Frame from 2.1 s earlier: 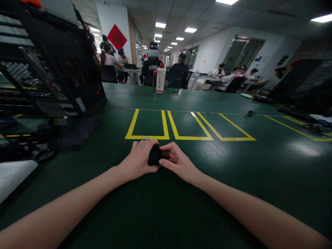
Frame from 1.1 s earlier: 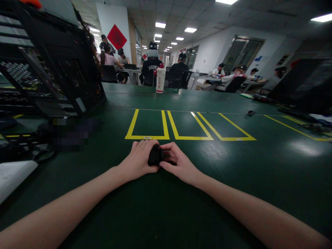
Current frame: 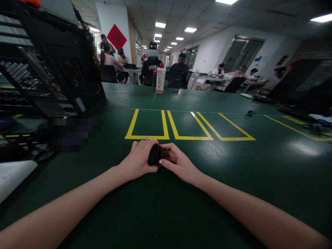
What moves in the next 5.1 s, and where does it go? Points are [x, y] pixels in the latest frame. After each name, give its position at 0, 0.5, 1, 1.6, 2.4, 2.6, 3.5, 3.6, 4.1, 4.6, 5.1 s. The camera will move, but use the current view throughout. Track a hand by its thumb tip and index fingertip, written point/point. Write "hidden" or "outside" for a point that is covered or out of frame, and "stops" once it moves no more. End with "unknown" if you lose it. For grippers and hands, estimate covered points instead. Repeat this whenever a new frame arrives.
left hand: [159, 165]/[161, 146] [159, 165]/[161, 146] [159, 165]/[161, 146] [159, 165]/[161, 146] [158, 168]/[160, 148] [160, 168]/[159, 143] [159, 171]/[155, 138] [159, 171]/[155, 143] [157, 168]/[153, 151] stops
right hand: [162, 163]/[159, 149] [162, 163]/[159, 147] [162, 163]/[160, 149] [163, 164]/[164, 152] [156, 164]/[158, 154] [155, 161]/[158, 153] [155, 160]/[157, 152] [155, 160]/[157, 152] [158, 158]/[157, 153] [158, 163]/[158, 153] [160, 160]/[158, 152]

